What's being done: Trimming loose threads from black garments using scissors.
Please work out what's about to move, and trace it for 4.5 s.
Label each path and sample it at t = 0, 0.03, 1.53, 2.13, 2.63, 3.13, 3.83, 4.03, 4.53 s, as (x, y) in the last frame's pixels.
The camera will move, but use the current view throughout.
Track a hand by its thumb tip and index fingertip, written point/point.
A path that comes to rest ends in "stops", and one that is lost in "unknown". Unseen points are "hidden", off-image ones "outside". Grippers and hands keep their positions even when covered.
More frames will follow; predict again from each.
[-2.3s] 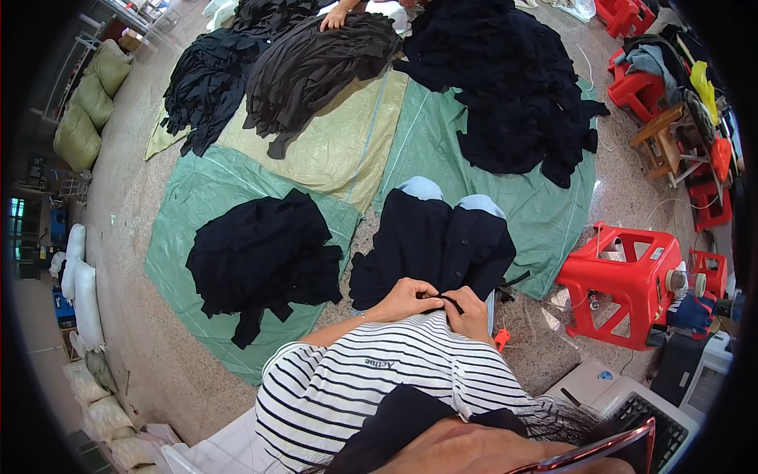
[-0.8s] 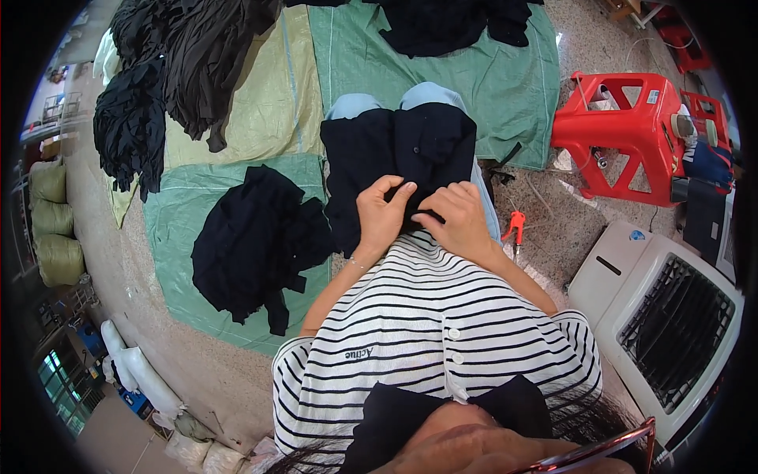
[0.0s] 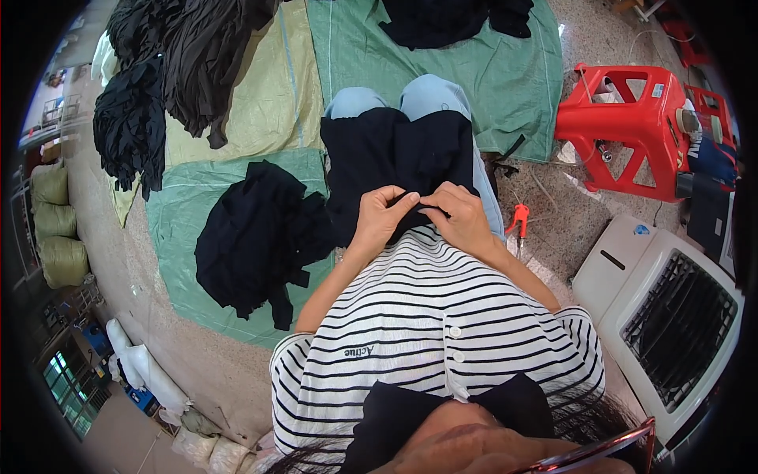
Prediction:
left hand: (415, 194)/(414, 203) (414, 192)/(413, 202) (424, 211)/(412, 214) (415, 213)/(418, 220) (411, 213)/(414, 219) (406, 203)/(412, 210) (400, 169)/(408, 176) (413, 179)/(410, 191) (414, 201)/(409, 209)

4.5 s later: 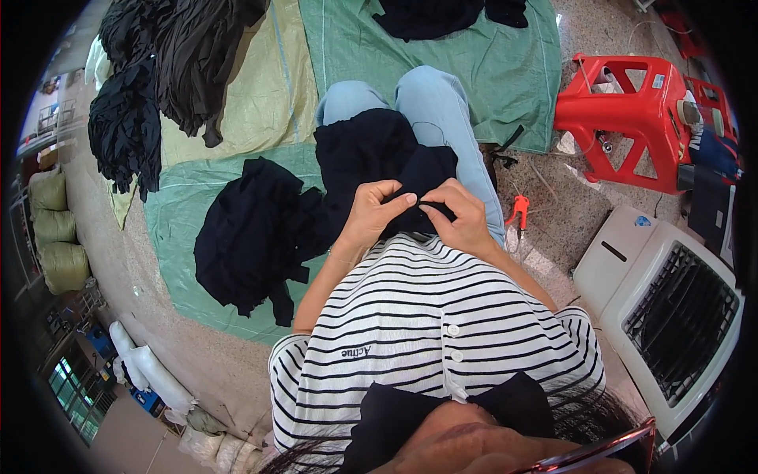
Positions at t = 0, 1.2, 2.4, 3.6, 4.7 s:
black buttoned garment: (381, 162) (382, 167) (406, 177) (153, 198) (153, 198)
bunch of black garments: (258, 235) (258, 235) (258, 235) (258, 235) (229, 263)
left hand: (411, 195)/(406, 203) (413, 216)/(412, 213) (329, 229)/(325, 204) (298, 229)/(262, 205) (200, 330)/(193, 332)
right hand: (425, 206)/(428, 197) (426, 217)/(425, 206) (534, 112)/(532, 82) (479, 168)/(477, 160) (464, 166)/(463, 164)

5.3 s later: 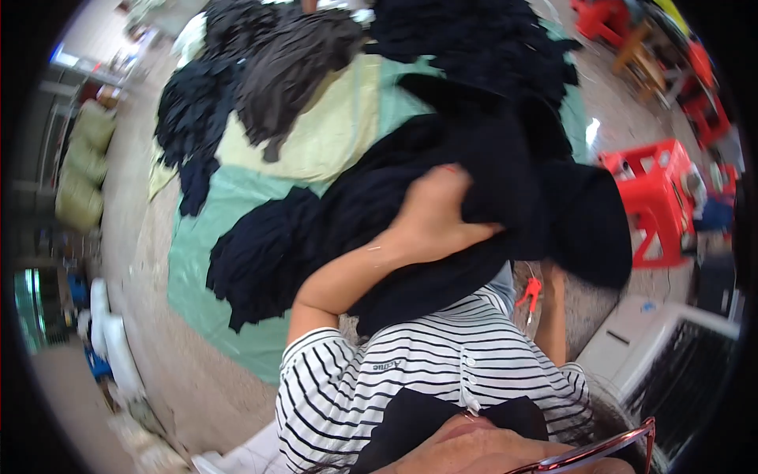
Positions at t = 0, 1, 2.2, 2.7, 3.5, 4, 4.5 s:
bunch of black garments: (450, 207) (485, 163) (460, 174) (456, 173) (429, 175) (416, 179) (438, 179)
left hand: (471, 231)/(461, 181) (474, 196)/(467, 159) (460, 141)/(461, 137) (460, 163)/(461, 159) (455, 189)/(457, 185) (455, 200)/(455, 203) (448, 209)/(445, 202)
right hand: (548, 228)/(549, 225) (630, 144)/(636, 115) (474, 182)/(487, 173) (462, 196)/(468, 179) (464, 202)/(465, 187) (466, 204)/(465, 194) (460, 203)/(462, 197)

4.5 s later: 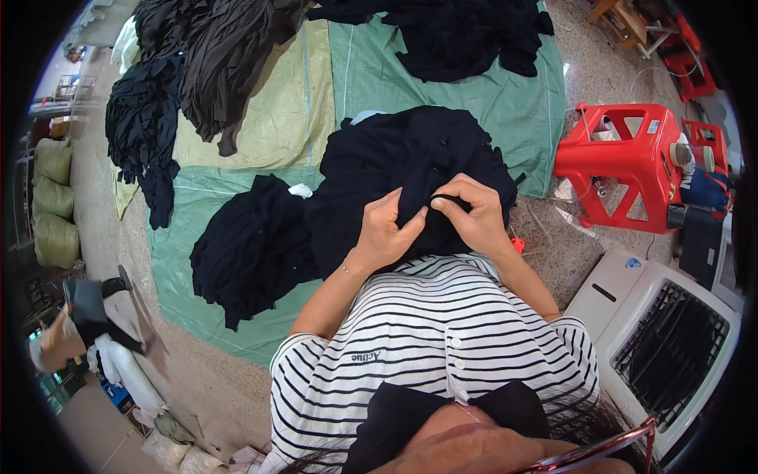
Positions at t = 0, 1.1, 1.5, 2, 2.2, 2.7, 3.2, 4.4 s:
bunch of black garments: (409, 184) (407, 182) (405, 186) (374, 191) (375, 190) (376, 185) (386, 190) (421, 180)
left hand: (423, 209)/(419, 202) (416, 205)/(420, 199) (422, 179)/(426, 181) (444, 172)/(441, 181) (441, 170)/(423, 175) (440, 183)/(434, 189) (439, 206)/(422, 208) (420, 164)/(427, 164)
right hand: (436, 202)/(438, 196) (421, 201)/(432, 203) (408, 224)/(412, 216) (430, 209)/(441, 203) (453, 197)/(459, 189) (453, 191)/(450, 184) (454, 201)/(452, 193) (432, 226)/(436, 215)

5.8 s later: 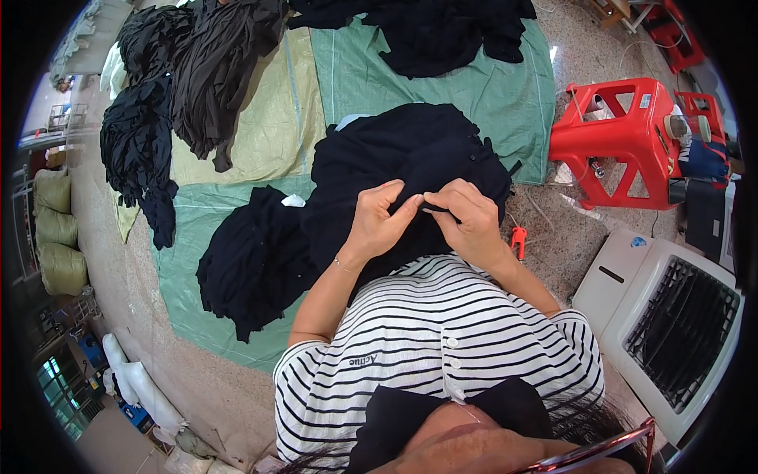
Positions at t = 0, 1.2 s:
bunch of black garments: (403, 178) (373, 194)
left hand: (419, 197)/(400, 207) (442, 231)/(426, 190)
right hand: (438, 211)/(434, 197) (448, 229)/(446, 191)

